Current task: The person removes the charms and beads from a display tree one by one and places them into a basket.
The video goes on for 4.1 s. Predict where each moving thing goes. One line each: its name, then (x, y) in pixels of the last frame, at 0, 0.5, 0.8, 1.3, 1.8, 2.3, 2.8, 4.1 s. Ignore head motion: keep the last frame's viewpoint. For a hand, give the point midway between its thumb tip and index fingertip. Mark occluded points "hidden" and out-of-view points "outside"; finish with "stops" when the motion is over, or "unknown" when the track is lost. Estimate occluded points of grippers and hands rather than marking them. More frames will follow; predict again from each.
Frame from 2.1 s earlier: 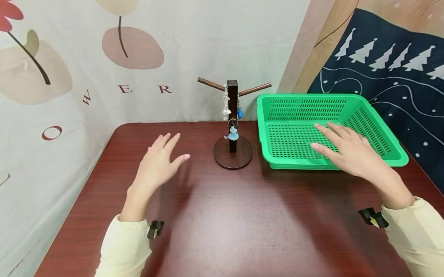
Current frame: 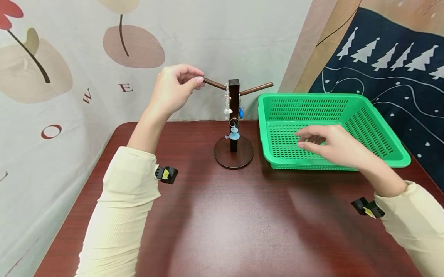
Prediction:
right hand: (291, 143) (264, 132) (249, 131) (237, 126) (235, 125) (232, 126) (233, 124) (237, 124)

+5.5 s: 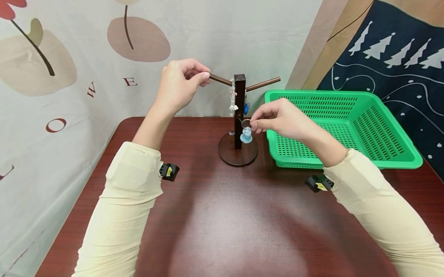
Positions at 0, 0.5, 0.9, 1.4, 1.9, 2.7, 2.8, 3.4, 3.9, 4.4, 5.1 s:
pale blue figurine keychain: (246, 133) (253, 130) (264, 125) (281, 116) (296, 112) (318, 116) (321, 118) (324, 128) (319, 154) stops
right hand: (247, 126) (254, 122) (264, 116) (282, 107) (298, 103) (321, 107) (324, 109) (328, 120) (327, 123) (322, 118) (309, 115)

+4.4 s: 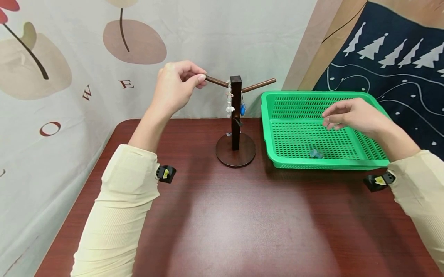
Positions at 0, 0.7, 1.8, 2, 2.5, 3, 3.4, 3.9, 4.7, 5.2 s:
bright blue charm keychain with silver ring: (243, 109) (243, 109) (243, 109) (243, 109) (243, 109) (243, 109) (243, 109) (243, 109) (249, 108) (259, 104)
right hand: (318, 118) (305, 115) (268, 117) (262, 118) (249, 114) (240, 107) (237, 109) (237, 111) (242, 111) (253, 107)

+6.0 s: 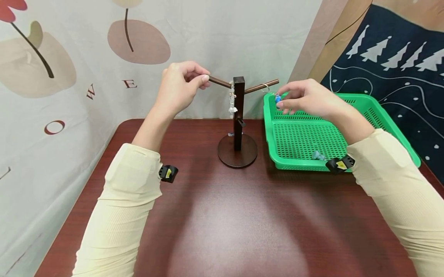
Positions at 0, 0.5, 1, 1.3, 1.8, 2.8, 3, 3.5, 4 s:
bright blue charm keychain with silver ring: (277, 98) (290, 95) (305, 102) (310, 110) (318, 126) (284, 156) stops
right hand: (271, 101) (283, 98) (298, 104) (304, 112) (311, 128) (302, 123) (296, 119) (282, 108) (274, 86)

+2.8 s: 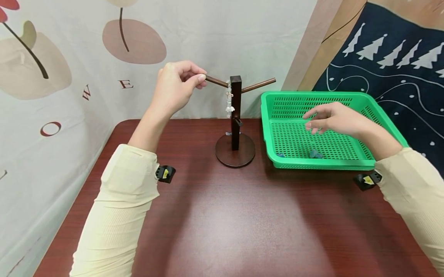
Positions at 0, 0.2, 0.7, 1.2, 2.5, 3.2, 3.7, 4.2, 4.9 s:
dark wooden display tree: (235, 122) (235, 122) (235, 122) (235, 122) (235, 122) (237, 121) (239, 123) (244, 128) (238, 127)
blue charm keychain with gold ring: (228, 134) (228, 134) (228, 134) (228, 134) (228, 134) (237, 133) (243, 133) (251, 141) (245, 140)
left hand: (199, 76) (199, 76) (199, 76) (199, 76) (218, 105) (237, 124) (232, 124) (219, 122) (208, 114)
right hand: (299, 122) (294, 118) (279, 107) (271, 85) (267, 83) (268, 83) (270, 85) (272, 95) (272, 112)

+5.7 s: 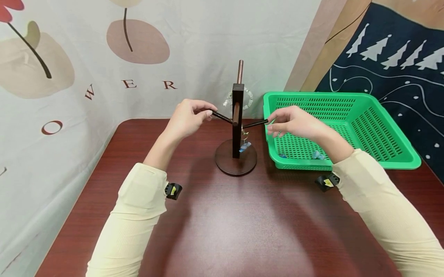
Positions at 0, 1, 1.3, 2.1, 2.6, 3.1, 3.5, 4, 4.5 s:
blue charm keychain with gold ring: (245, 143) (245, 142) (245, 142) (244, 142) (244, 142) (248, 142) (251, 140) (255, 138) (261, 136)
right hand: (262, 127) (247, 132) (244, 133) (240, 137) (241, 137) (246, 135) (249, 134) (254, 134) (261, 132)

